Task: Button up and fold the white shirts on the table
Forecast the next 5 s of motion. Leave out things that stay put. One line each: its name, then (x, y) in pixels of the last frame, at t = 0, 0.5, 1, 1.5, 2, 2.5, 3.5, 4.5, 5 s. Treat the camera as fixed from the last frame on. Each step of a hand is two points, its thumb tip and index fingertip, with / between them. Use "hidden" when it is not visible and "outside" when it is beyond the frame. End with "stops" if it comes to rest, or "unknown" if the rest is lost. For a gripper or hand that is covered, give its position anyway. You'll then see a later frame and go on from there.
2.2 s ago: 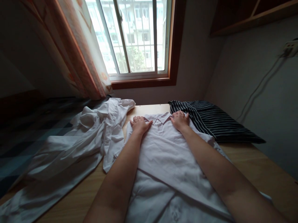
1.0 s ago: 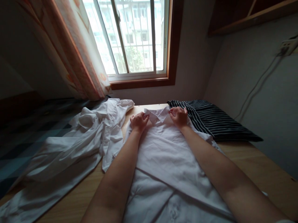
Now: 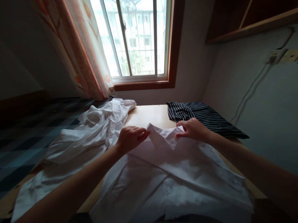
white collared shirt: (168, 173) (169, 179) (169, 177) (167, 171) (166, 169) (161, 150) (160, 142) (160, 145) (159, 146)
left hand: (149, 133)/(143, 136) (147, 174)/(141, 177) (149, 168)/(147, 163) (136, 148)/(139, 144) (132, 139)/(129, 137) (129, 112)/(128, 109) (139, 126)/(142, 126) (126, 145)/(134, 139) (122, 148)/(128, 150)
right hand: (174, 135)/(176, 127) (193, 171)/(192, 171) (180, 158)/(174, 150) (186, 127)/(183, 126) (188, 127)/(189, 128) (186, 102)/(186, 102) (173, 122)/(172, 124) (182, 150)/(174, 146) (181, 156)/(177, 159)

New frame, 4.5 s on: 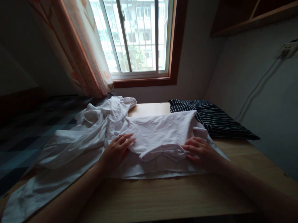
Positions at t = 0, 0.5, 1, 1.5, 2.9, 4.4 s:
white collared shirt: (163, 146) (162, 146) (163, 147) (165, 146) (165, 146) (164, 152)
left hand: (127, 147)/(136, 140) (122, 150)/(130, 153) (139, 151)/(144, 151) (153, 149)/(155, 139) (154, 148)/(155, 139) (155, 134)/(152, 126)
right hand: (187, 153)/(179, 148) (188, 160)/(183, 164) (201, 129)/(196, 127) (188, 120)/(186, 122) (190, 117)/(195, 119) (154, 130)/(154, 124)

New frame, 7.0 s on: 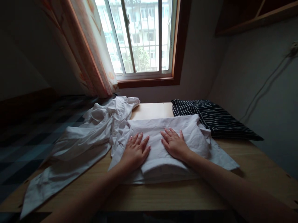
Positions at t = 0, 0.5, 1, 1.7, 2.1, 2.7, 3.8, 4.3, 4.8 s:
left hand: (149, 147)/(148, 137) (145, 149)/(144, 139) (145, 149)/(144, 138) (145, 149)/(144, 139) (145, 148)/(144, 139) (145, 149)/(144, 140) (135, 131)/(133, 125) (133, 135)/(122, 134) (133, 137)/(125, 138)
right hand: (162, 140)/(160, 133) (169, 141)/(168, 133) (184, 143)/(184, 133) (201, 147)/(196, 136) (191, 138)/(188, 127) (178, 131)/(179, 125) (181, 130)/(181, 125) (192, 124)/(201, 126) unknown

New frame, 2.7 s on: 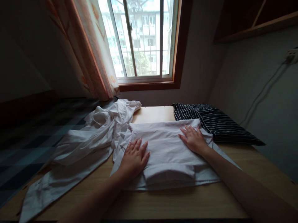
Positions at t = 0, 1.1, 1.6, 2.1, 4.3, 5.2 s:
white collared shirt: (168, 155) (168, 155) (168, 154) (168, 154) (217, 100) (210, 117)
left hand: (147, 153)/(146, 143) (137, 134)/(135, 129) (136, 138)/(124, 137) (135, 141)/(127, 142) (178, 73)/(179, 62) (205, 132)/(206, 129)
right hand: (180, 135)/(181, 129) (184, 134)/(183, 129) (194, 128)/(203, 130) unknown

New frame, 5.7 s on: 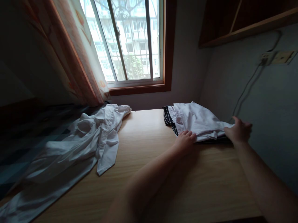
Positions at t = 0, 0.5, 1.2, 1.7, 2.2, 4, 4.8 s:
white collared shirt: (198, 122) (199, 123) (193, 125) stops
white collared shirt: (74, 154) (74, 154) (74, 154) (68, 158) (69, 158) (99, 173) (107, 176)
left hand: (193, 141)/(196, 135) (193, 142)/(196, 137) (192, 136)/(189, 138) (113, 131)/(105, 126) (122, 131)/(121, 132) (132, 140)/(125, 138) (140, 181)/(147, 165)
right hand: (225, 125)/(228, 118) (199, 130)/(200, 126) (193, 133)/(190, 129) (193, 133)/(190, 130) (193, 131)/(191, 131) (143, 191)/(140, 192) (159, 153)/(152, 139)

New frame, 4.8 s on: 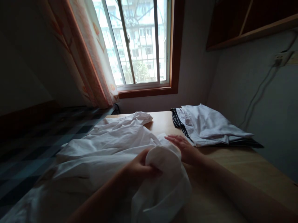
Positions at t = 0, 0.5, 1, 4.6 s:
white collared shirt: (126, 170) (132, 167) (150, 160) (171, 168)
right hand: (171, 153)/(164, 139) (179, 136)/(175, 135) (206, 116)/(198, 118) (185, 120)/(183, 121)

